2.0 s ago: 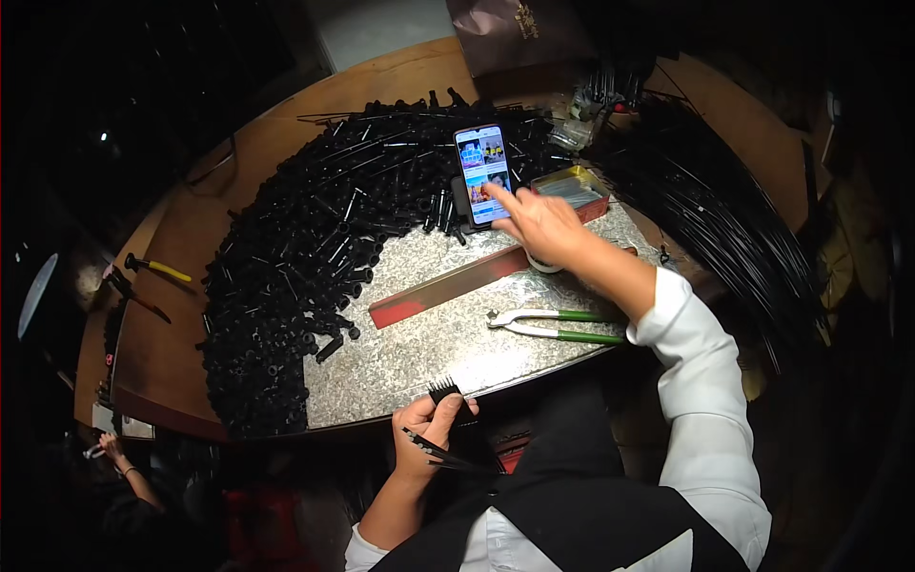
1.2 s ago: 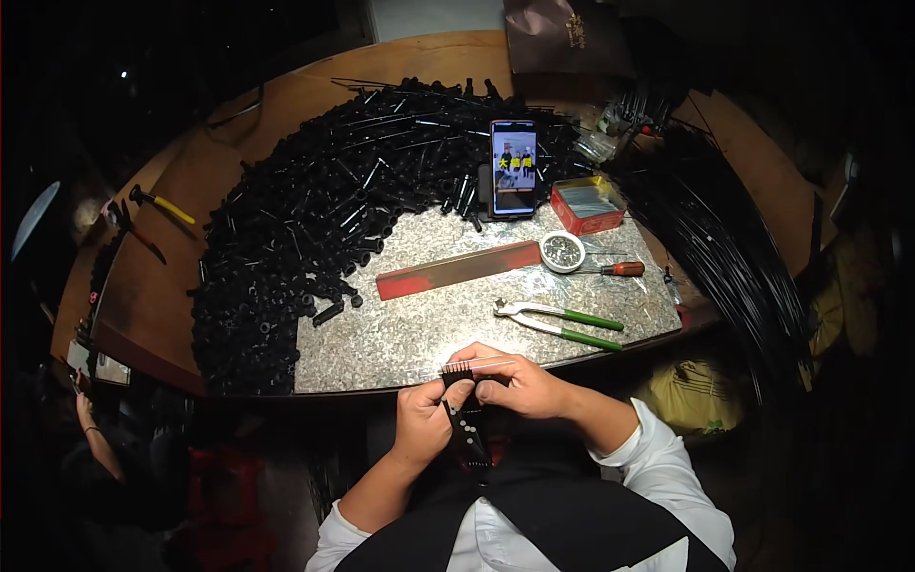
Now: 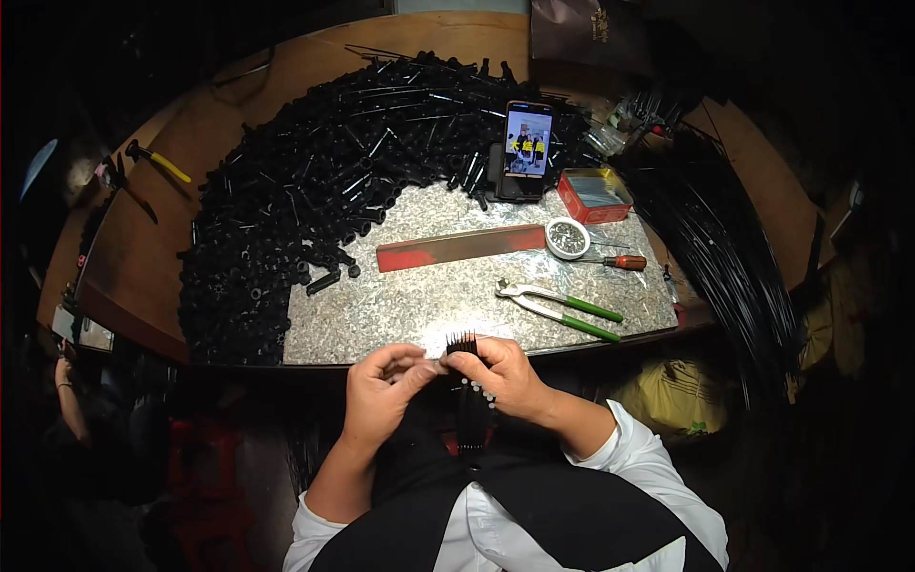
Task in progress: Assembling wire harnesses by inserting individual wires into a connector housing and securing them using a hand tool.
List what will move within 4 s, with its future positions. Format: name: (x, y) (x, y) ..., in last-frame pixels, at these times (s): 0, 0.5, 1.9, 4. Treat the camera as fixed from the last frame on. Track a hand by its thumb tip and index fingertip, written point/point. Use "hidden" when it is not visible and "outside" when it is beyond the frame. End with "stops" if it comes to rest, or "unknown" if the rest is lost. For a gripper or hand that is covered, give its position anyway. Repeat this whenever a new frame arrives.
thin metal wire: (433, 359) (440, 345) (461, 333) hidden
left hand: (424, 368)/(424, 347) (429, 345)/(435, 334) (423, 338)/(417, 311) (297, 224)/(302, 217)

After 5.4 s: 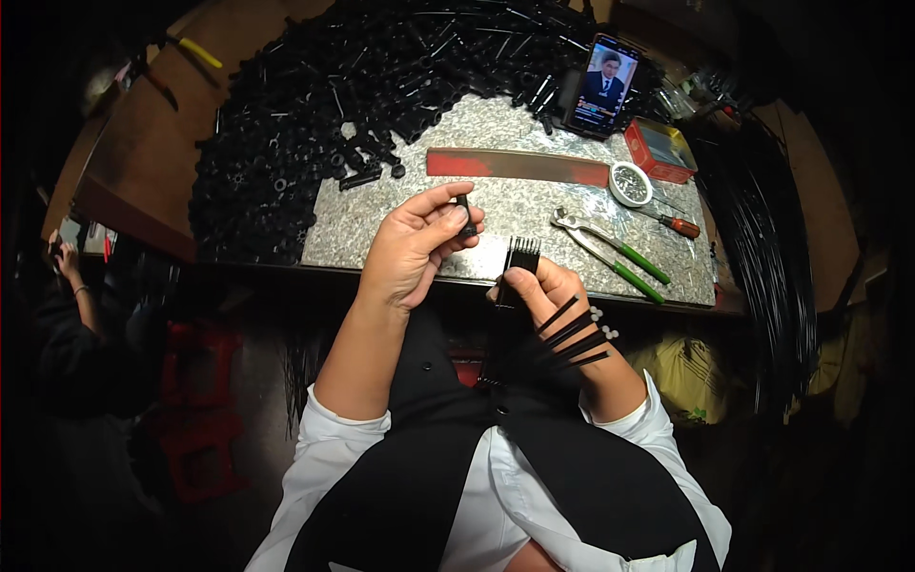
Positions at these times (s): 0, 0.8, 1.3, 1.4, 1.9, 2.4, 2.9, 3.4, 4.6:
bundle of black ribs: (515, 322) (513, 322) (506, 322) (506, 321) (508, 324) (507, 323) (504, 321) (493, 322) (498, 327)
thin metal wire: (520, 247) (502, 251) (497, 253) (497, 252) (491, 248) (488, 254) (495, 255) (496, 259) (511, 252)
small black plastic hub: (463, 216) (492, 229) (494, 233) (495, 234) (495, 235) (492, 239) (493, 241) (491, 244) (478, 248)
left hand: (457, 209)/(465, 186) (484, 224)/(496, 197) (482, 237)/(497, 224) (479, 237)/(494, 226) (497, 261)/(501, 231) (489, 263)/(499, 236) (487, 263)/(496, 249) (479, 260)/(502, 253) (462, 263)/(488, 252)
right hand: (509, 273)/(500, 285) (500, 276)/(493, 287) (498, 278)/(494, 288) (497, 278)/(493, 290) (497, 280)/(497, 284) (495, 286)/(499, 282) (493, 289)/(504, 293) stops

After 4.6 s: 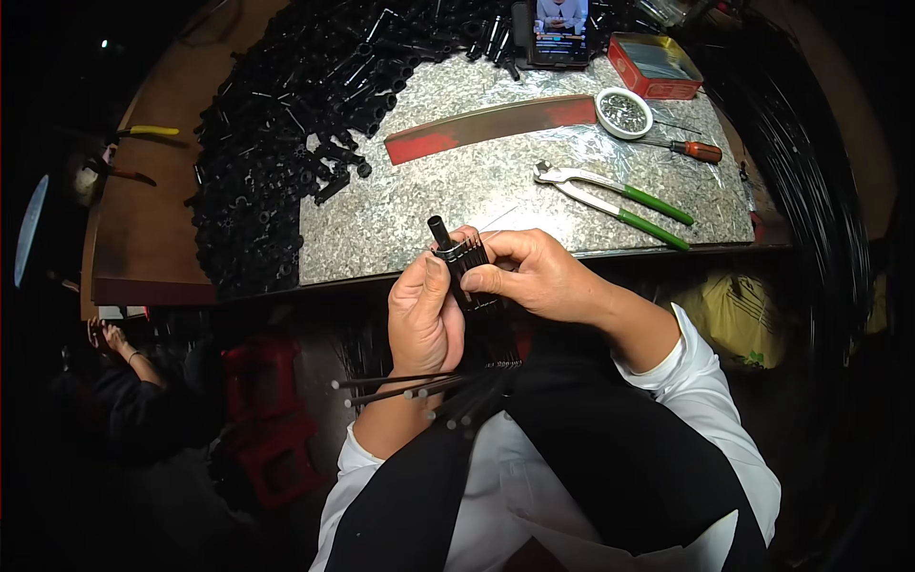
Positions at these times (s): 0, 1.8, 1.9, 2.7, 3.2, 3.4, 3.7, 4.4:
bundle of black ribs: (483, 317) (455, 307) (455, 305) (467, 313) (487, 314) stops
thin metal wire: (483, 232) (459, 237) (459, 237) (465, 250) (480, 244) (487, 245) (481, 240) (483, 232)
small black plastic hub: (443, 237) (440, 240) (439, 238) (452, 245) (470, 235) (482, 230) stops
large black plastic sleeve: hidden hidden hidden hidden (445, 139) (480, 158) (465, 171) (439, 194)
left hand: (427, 259)/(458, 237) (427, 252)/(468, 223) (425, 251)/(467, 223) (433, 257)/(477, 228) (453, 255)/(489, 222) (462, 253)/(501, 223) (458, 248)/(499, 220) (459, 244)/(504, 224)
right hand: (464, 284)/(471, 285) (324, 195)/(336, 160) (324, 193)/(335, 159) (334, 140)/(343, 127) (465, 111)/(454, 100) (500, 122)/(488, 111) (476, 138)/(468, 129) (417, 151)/(416, 145)

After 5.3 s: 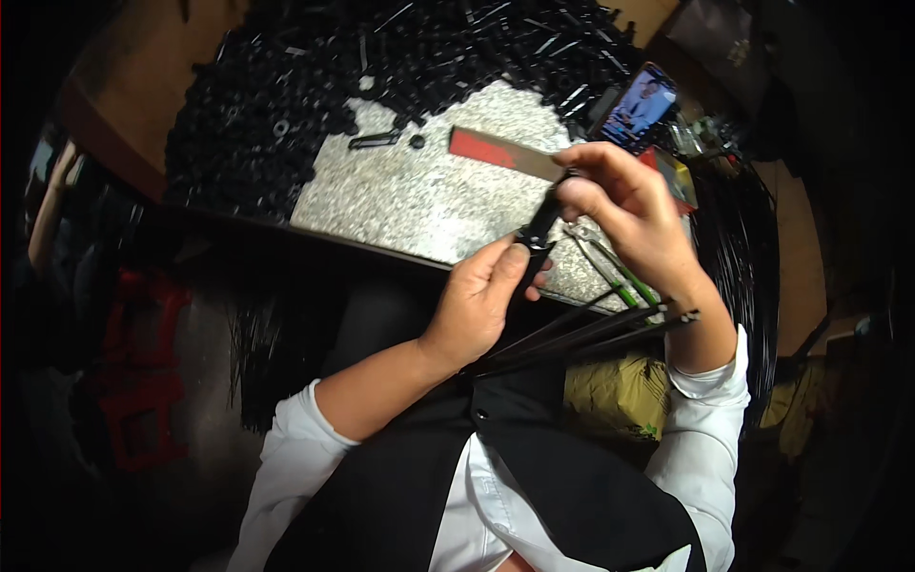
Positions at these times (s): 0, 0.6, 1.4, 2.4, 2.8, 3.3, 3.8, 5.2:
bundle of black ribs: (522, 322) (508, 320) (497, 312) (483, 305) (475, 307) (478, 288) (483, 282) (387, 213)
thin metal wire: (536, 247) (529, 246) (520, 244) (510, 258) (497, 260) (502, 257) (501, 256) (418, 225)
large black plastic sleeve: (548, 212) (531, 215) (512, 211) (499, 211) (494, 209) (488, 208) (490, 197) (399, 167)
left hand: (517, 245)/(545, 248) (504, 249)/(536, 245) (493, 247)/(521, 236) (481, 256)/(518, 240) (469, 244)/(506, 231) (476, 257)/(515, 237) (455, 241)/(513, 239) (409, 214)/(403, 197)
right hand: (559, 191)/(553, 165) (525, 276)/(531, 250) (509, 274)/(518, 246) (497, 270)/(499, 303) (496, 277)/(489, 298) (494, 276)/(498, 299) (490, 271)/(493, 292) (416, 248)/(439, 259)

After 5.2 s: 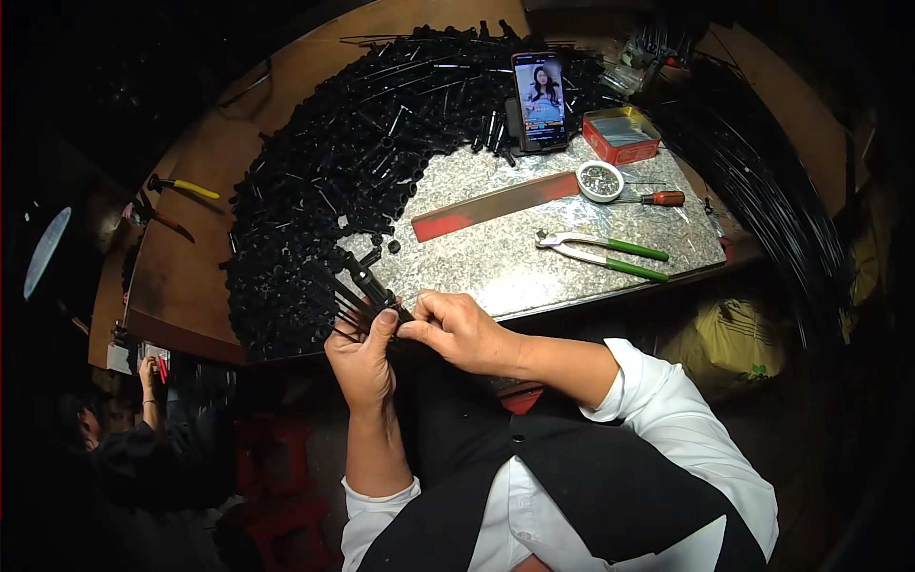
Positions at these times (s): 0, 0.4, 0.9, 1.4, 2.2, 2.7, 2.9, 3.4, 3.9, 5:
bundle of black ribs: (375, 315) (369, 316) (362, 326) (365, 319) (339, 321) (336, 330) (339, 333) (339, 336) (344, 337) (375, 341)
thin metal wire: (400, 312) (398, 312) (402, 324) (389, 304) (383, 322) (378, 331) (379, 327) (383, 325) (389, 331) (409, 332)
large black plastic sleeve: (366, 282) (359, 283) (363, 300) (355, 286) (331, 305) (335, 319) (338, 323) (338, 327) (346, 332) (365, 333)
green-handled pincers: (602, 253) (602, 253) (602, 253) (602, 253) (602, 253) (602, 253) (602, 253) (602, 253) (602, 253) (572, 239)
left hand: (390, 308)/(380, 299) (384, 312)/(376, 305) (384, 334)/(381, 307) (394, 314)/(349, 286) (370, 318)/(351, 306) (378, 326)/(366, 324) (380, 332)/(368, 328) (389, 331)/(378, 323) (405, 330)/(390, 325) (426, 338)/(410, 340)
right hand: (404, 328)/(430, 327) (400, 326)/(426, 330) (404, 339)/(429, 341) (390, 315)/(410, 320) (388, 331)/(399, 333) (387, 344)/(402, 342) (387, 346)/(396, 332) (400, 350)/(397, 312) (472, 541)/(475, 495) (594, 272)/(606, 261)

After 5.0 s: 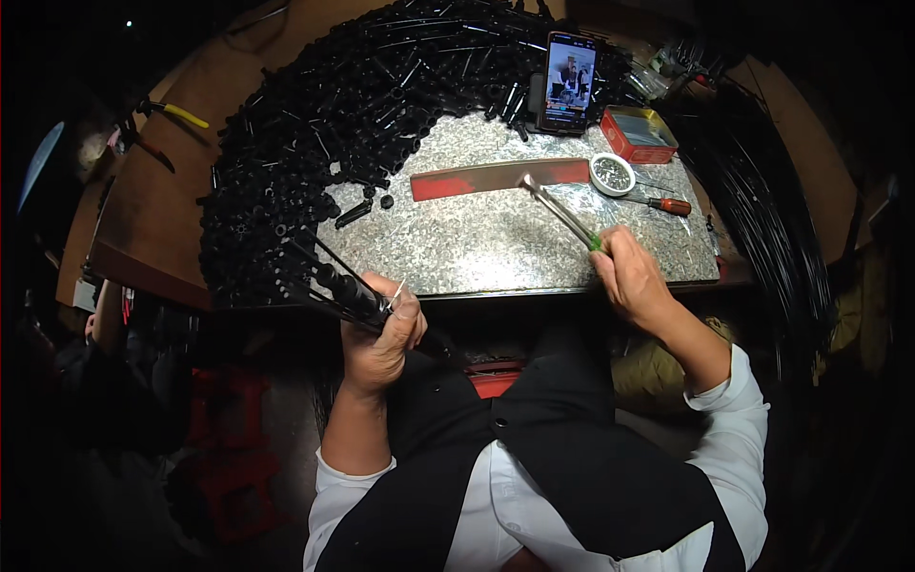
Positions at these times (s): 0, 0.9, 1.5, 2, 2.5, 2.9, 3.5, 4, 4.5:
bundle of black ribs: (357, 300) (367, 306) (389, 306) (370, 303) (371, 297) (380, 285) (403, 289) (377, 286) (414, 290)
thin metal wire: (396, 295) (405, 307) (424, 313) (413, 316) (409, 309) (423, 297) (433, 303) (423, 303) (439, 312)
large black plastic sleeve: (347, 290) (365, 294) (394, 296) (373, 299) (376, 291) (388, 274) (410, 278) (384, 273) (424, 284)
green-handled pincers: (575, 225) (476, 294) (509, 355) (497, 361) (492, 349) (496, 307) (509, 313) (508, 316) (522, 314)
left hand: (415, 303)/(397, 304) (439, 336)/(407, 283) (448, 353)/(443, 308) (420, 357)/(427, 300) (425, 353)/(429, 294) (449, 324)/(435, 289) (471, 341)/(440, 293) (445, 339)/(428, 272) (479, 354)/(442, 283)
right hand: (592, 262)/(606, 254) (545, 282)/(537, 257) (540, 405)/(529, 380) (517, 373)/(524, 391) (528, 362)/(537, 365) (527, 340)/(510, 283) (544, 344)/(531, 312) (551, 343)/(534, 314) (580, 315)/(562, 278)

